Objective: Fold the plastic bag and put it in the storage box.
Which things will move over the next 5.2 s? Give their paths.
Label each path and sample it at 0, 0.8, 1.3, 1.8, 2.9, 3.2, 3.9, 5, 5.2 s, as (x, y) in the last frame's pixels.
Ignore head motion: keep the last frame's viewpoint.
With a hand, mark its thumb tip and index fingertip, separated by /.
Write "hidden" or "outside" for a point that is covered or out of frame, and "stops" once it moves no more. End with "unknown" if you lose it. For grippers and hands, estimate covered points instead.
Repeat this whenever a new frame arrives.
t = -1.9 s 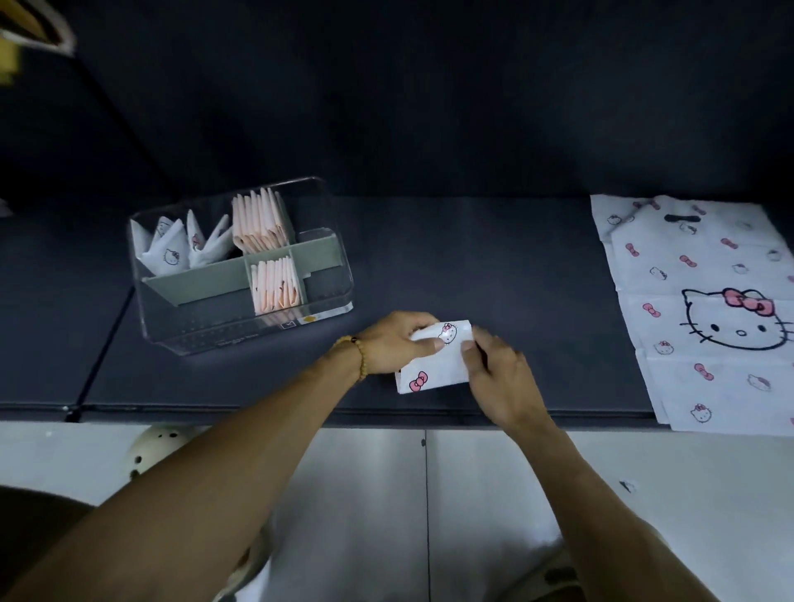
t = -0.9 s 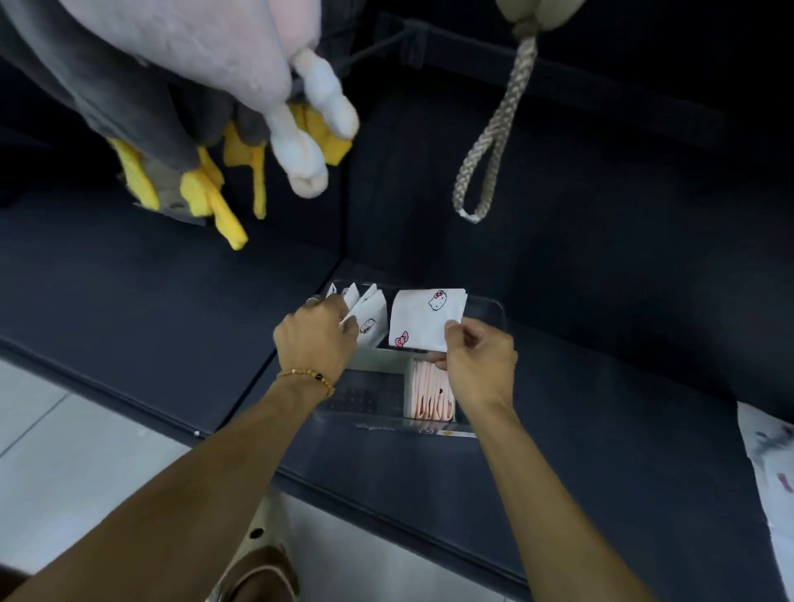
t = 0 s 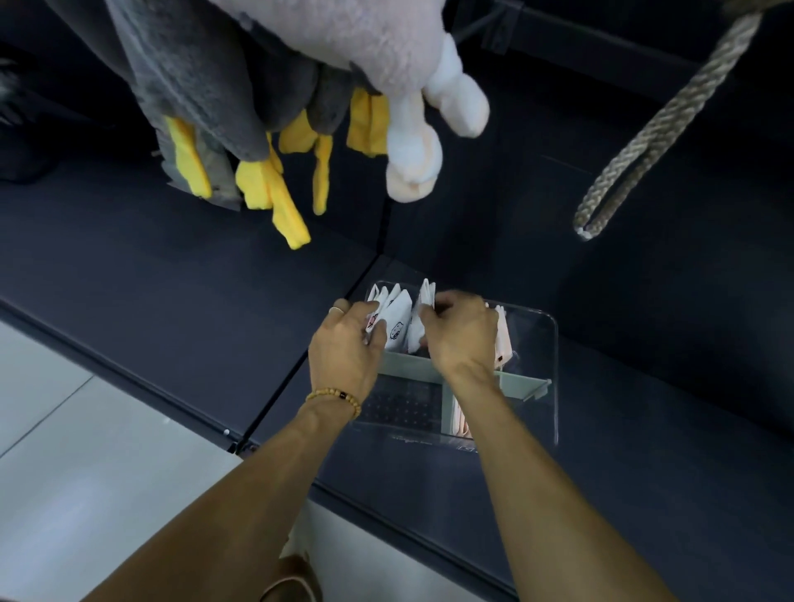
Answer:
white Hello Kitty plastic bag: (422, 315) (430, 343) stops
left hand: (379, 320)/(373, 304) (526, 398)/(541, 397) outside outside (680, 567)/(668, 569) (615, 560)/(613, 574) (580, 463)/(552, 491) (604, 520)/(583, 521) (589, 508)/(572, 523)
right hand: (428, 306)/(427, 323) (673, 413)/(657, 403) outside outside outside outside outside outside outside

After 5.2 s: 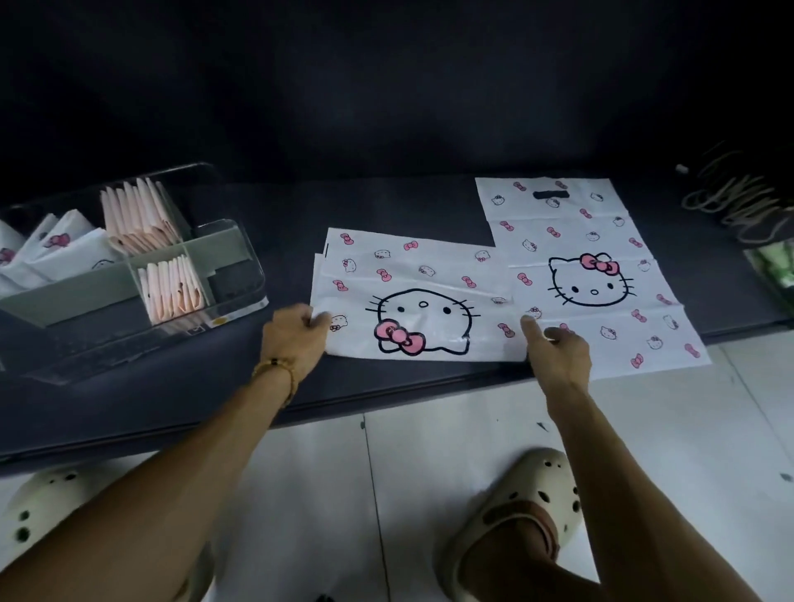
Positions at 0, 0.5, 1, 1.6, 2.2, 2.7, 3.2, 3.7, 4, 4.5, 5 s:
white Hello Kitty plastic bag: (422, 300) (407, 278) (396, 289) (394, 292) (393, 292) (394, 294) (394, 284) (382, 356) (382, 351) stops
left hand: (324, 311)/(320, 330) (315, 298)/(313, 300) (307, 329)/(300, 294) (363, 348)/(363, 307) (366, 360)/(359, 313) (368, 357)/(366, 313) (357, 314)/(364, 315) (294, 352)/(289, 354) (294, 335)/(274, 325) (286, 348)/(282, 325) (316, 371)/(311, 323)
right hand: (523, 316)/(532, 335) (497, 316)/(497, 325) (478, 331)/(488, 328) (481, 328)/(488, 331) (377, 331)/(386, 298) (478, 342)/(482, 321) (445, 343)/(445, 324) (472, 351)/(480, 363) (470, 337)/(488, 355) (464, 331)/(483, 345) (475, 324)/(484, 325)

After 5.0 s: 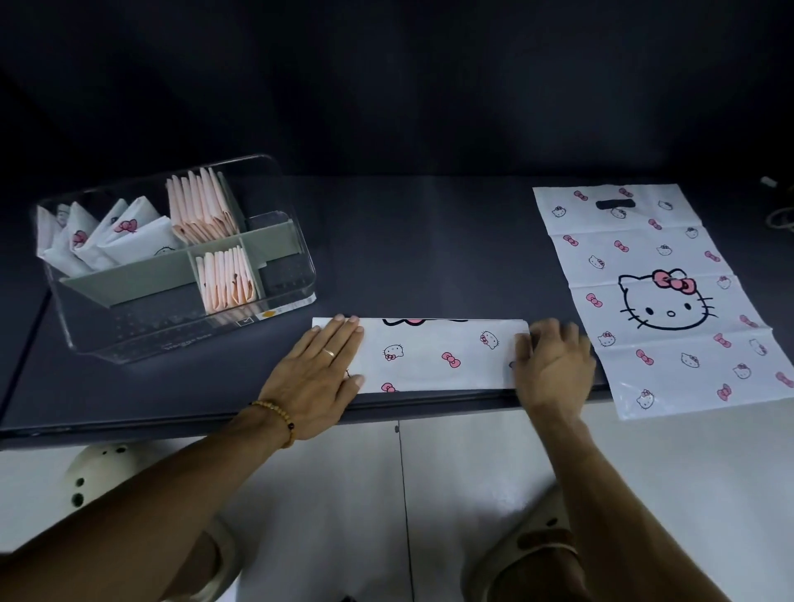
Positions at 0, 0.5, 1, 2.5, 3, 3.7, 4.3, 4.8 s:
white Hello Kitty plastic bag: (422, 355) (421, 355) (429, 352) (426, 322) (442, 339) (434, 324) (443, 336) (401, 360)
left hand: (358, 373)/(356, 323) (362, 376)/(353, 322) (364, 376)/(368, 332) (392, 319)/(382, 330) (430, 344)/(441, 309) (462, 347)/(483, 317) (459, 356)/(433, 279) (400, 410)/(394, 349)
right hand: (526, 338)/(535, 339) (414, 363)/(408, 327) (505, 348)/(527, 317) (463, 335)/(457, 355) (480, 322)/(482, 330) (462, 364)/(489, 325) (463, 369)/(483, 329) (430, 425)/(428, 372)

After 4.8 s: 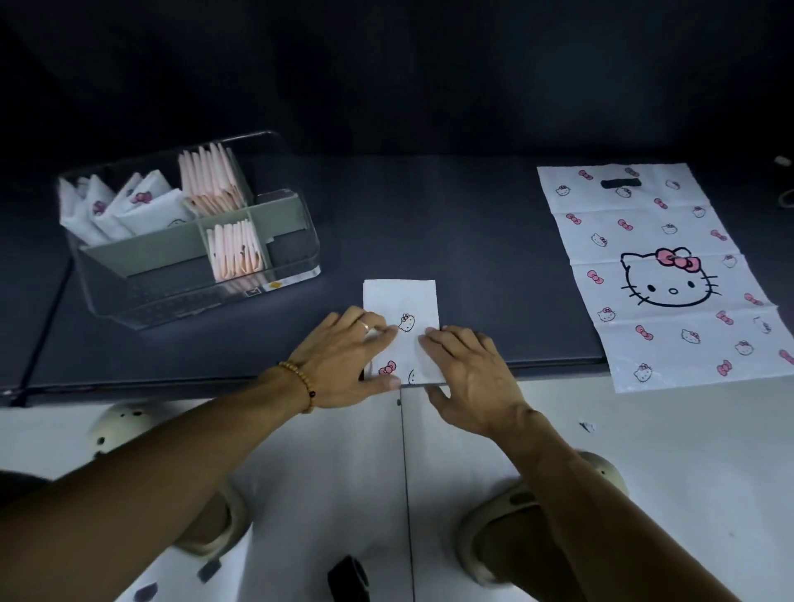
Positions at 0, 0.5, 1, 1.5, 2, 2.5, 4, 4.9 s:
white Hello Kitty plastic bag: (402, 330) (403, 316) (402, 319) (410, 319) (410, 320) (394, 319) (215, 197) (136, 186)
left hand: (399, 376)/(395, 321) (376, 309)/(363, 330) (378, 312)/(373, 286) (392, 326)/(392, 285) (410, 310)/(419, 279) (362, 322)/(367, 281) (141, 210)/(107, 177) (97, 206)/(85, 192)
right hand: (429, 393)/(428, 343) (429, 320)/(441, 333) (421, 307)/(431, 318) (431, 319)/(430, 290) (430, 321)/(430, 287) (432, 319)/(429, 287) (234, 181)/(218, 186) (120, 197)/(115, 210)

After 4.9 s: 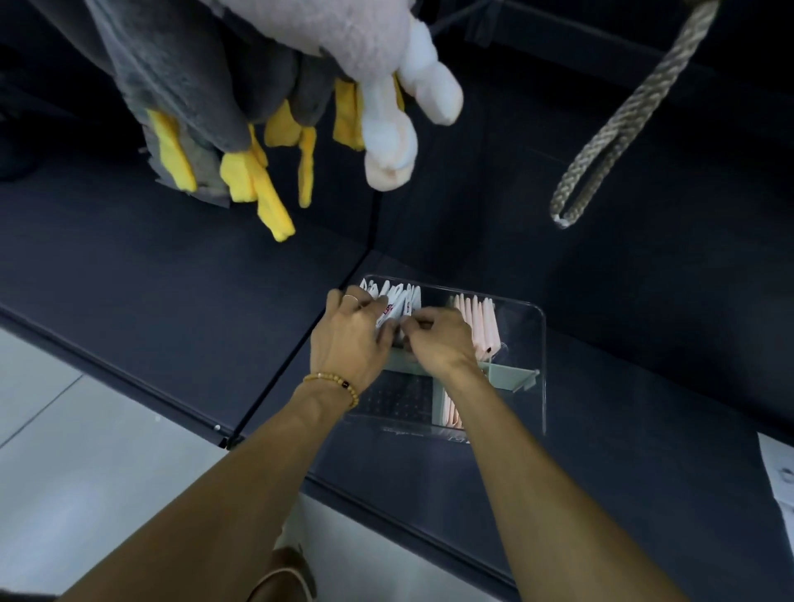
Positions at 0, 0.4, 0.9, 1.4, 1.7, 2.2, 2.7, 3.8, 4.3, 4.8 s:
white Hello Kitty plastic bag: (411, 304) (430, 324) stops
white Hello Kitty plastic bag: (780, 484) (780, 484) (780, 484) outside outside outside outside (626, 594) (636, 559) (611, 563)
left hand: (389, 317)/(380, 299) (399, 312)/(395, 302) (683, 531)/(694, 526) outside outside outside (634, 536)/(636, 555) outside/(596, 575) (577, 546)/(573, 572) (541, 505)/(513, 485)
right hand: (406, 315)/(397, 324) (493, 317)/(482, 311) outside outside outside outside outside outside/(610, 587) outside outside

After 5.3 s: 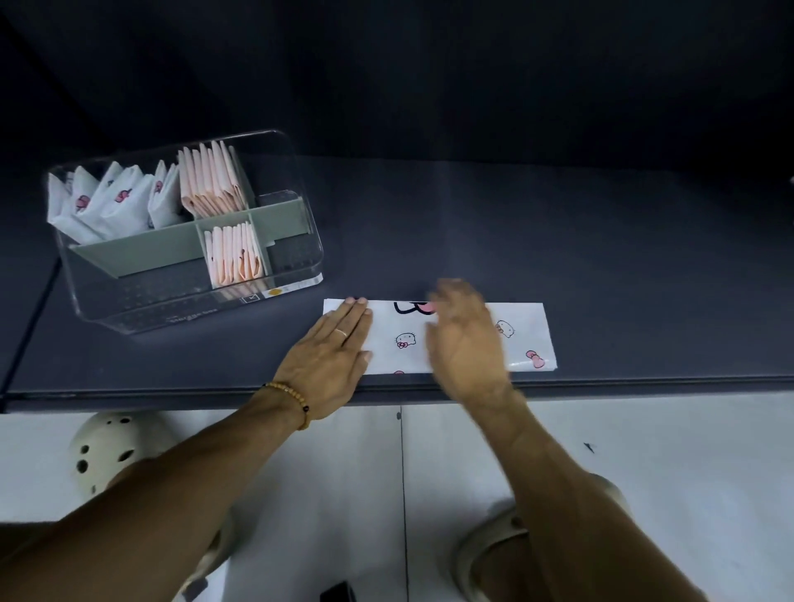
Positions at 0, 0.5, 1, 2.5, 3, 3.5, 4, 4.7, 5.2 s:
white Hello Kitty plastic bag: (434, 336) (430, 337) (431, 343) (407, 340) (399, 339) (375, 348) (368, 345) (377, 334) (378, 333)
left hand: (366, 348)/(367, 303) (366, 355)/(364, 306) (374, 402)/(391, 359) (387, 351)/(376, 326) (423, 362)/(401, 300) (372, 381)/(381, 335) (339, 341)/(337, 349) (360, 339)/(365, 305) (383, 334)/(393, 297)
right hand: (437, 327)/(436, 296) (474, 347)/(481, 309) (440, 400)/(442, 355) (439, 369)/(460, 332) (439, 368)/(455, 328) (417, 424)/(408, 368) (388, 345)/(404, 361) (400, 329)/(405, 311) (403, 345)/(403, 309)

